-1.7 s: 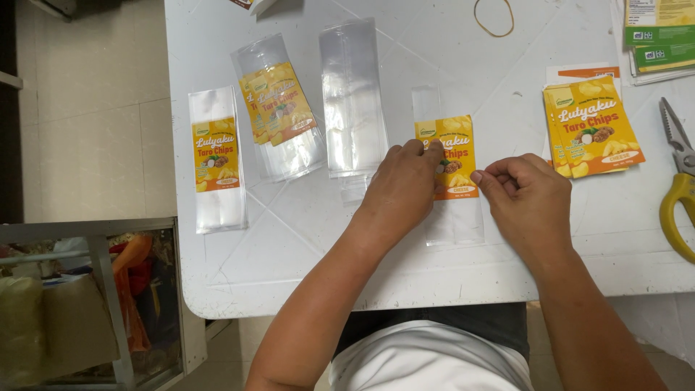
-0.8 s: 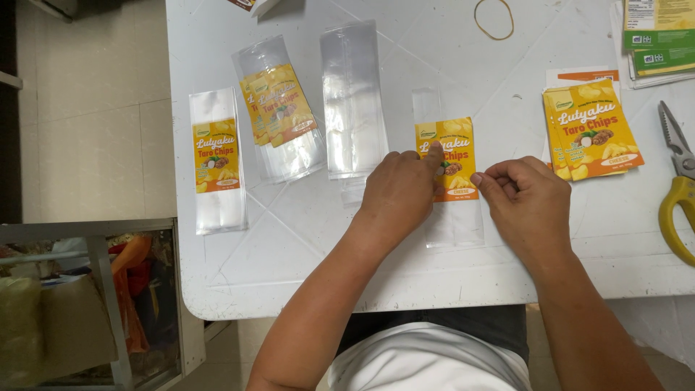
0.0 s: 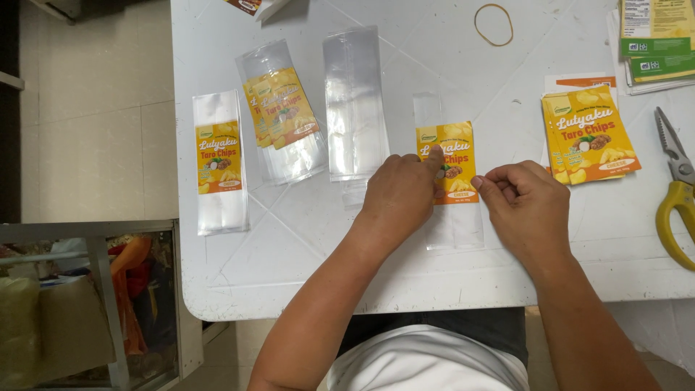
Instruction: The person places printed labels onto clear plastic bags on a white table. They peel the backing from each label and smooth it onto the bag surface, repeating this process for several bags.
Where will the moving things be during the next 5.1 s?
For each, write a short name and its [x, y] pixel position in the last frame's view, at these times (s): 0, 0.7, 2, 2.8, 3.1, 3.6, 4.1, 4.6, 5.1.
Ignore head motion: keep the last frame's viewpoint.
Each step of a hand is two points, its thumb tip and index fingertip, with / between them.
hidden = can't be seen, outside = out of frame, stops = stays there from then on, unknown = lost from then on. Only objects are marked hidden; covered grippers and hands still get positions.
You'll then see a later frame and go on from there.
yellow taro chips label: [448, 162] [447, 163] [450, 165] [446, 165] [446, 165] [452, 160] [453, 163] [435, 175] [435, 205]
clear plastic bag: [447, 171] [447, 171] [447, 171] [447, 171] [447, 171] [447, 171] [450, 170] [435, 180] [439, 206]
white backing paper: hidden hidden hidden hidden hidden hidden hidden [398, 284] [378, 282]
left hand: [436, 189]/[435, 151] [427, 188]/[435, 157] [431, 190]/[436, 157] [437, 190]/[430, 157] [425, 185]/[416, 159] [440, 171]/[428, 141] [443, 170]/[418, 116] [373, 305]/[354, 284] [341, 314]/[327, 306]
right hand: [478, 179]/[486, 182] [453, 149]/[488, 114] [461, 139]/[472, 132] [455, 159]/[444, 142] [451, 158]/[443, 142] [460, 148]/[448, 140] [463, 150]/[454, 141] [425, 205]/[453, 147] [409, 301]/[416, 237]

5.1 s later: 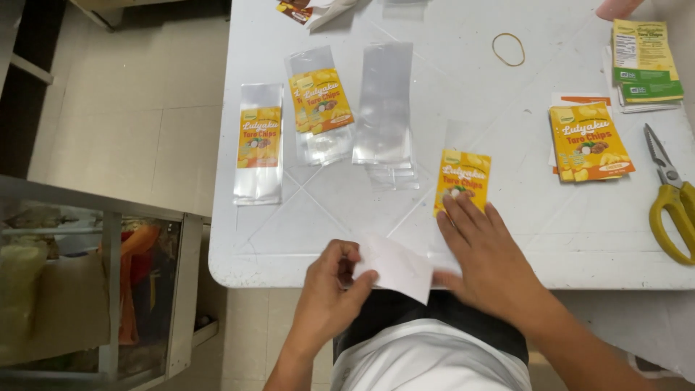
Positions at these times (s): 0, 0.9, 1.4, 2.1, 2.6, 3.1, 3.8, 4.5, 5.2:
yellow taro chips label: [462, 182] [538, 211] [500, 202] [503, 202] [509, 151] [315, 96] [322, 100] stops
clear plastic bag: [462, 190] [538, 213] [501, 207] [503, 205] [512, 156] [315, 102] stops
white backing paper: [394, 268] [335, 235] [350, 228] outside outside outside outside hidden hidden
clear plastic bag: [383, 103] [383, 103] [383, 103] [383, 103] [383, 103] [383, 103] [388, 110] [464, 144] [469, 125]
yellow taro chips label: [592, 140] [592, 140] [592, 140] [592, 140] [592, 140] [591, 143] [589, 146] [607, 152] [504, 182]
left hand: [371, 273]/[358, 265] [328, 247]/[312, 244] [327, 245]/[329, 235] outside [288, 112]/[295, 108] [272, 205]/[277, 194] [385, 174]/[385, 149] [460, 202]/[467, 198] [490, 163]/[481, 163]
right hand: [429, 276]/[440, 215] [609, 242]/[596, 236] [494, 266]/[484, 240] [491, 261]/[490, 240] [529, 203]/[519, 176] [302, 171]/[311, 132] [614, 174]/[617, 162] [619, 147]/[637, 149] [509, 196]/[509, 193]

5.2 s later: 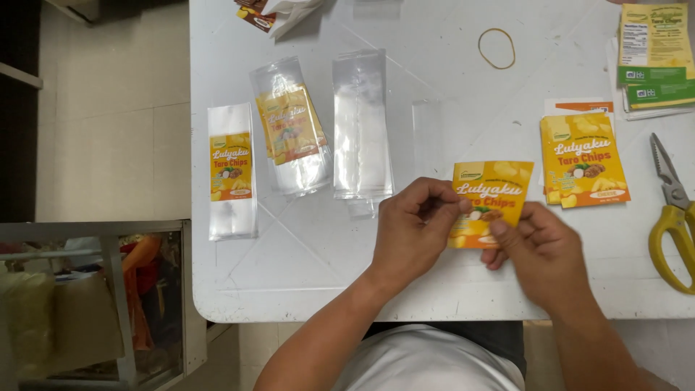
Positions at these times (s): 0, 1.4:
yellow taro chips label: [490, 203] [446, 224]
left hand: [464, 203]/[454, 204] [481, 225]/[448, 232]
right hand: [493, 225]/[494, 219] [493, 234]/[517, 231]

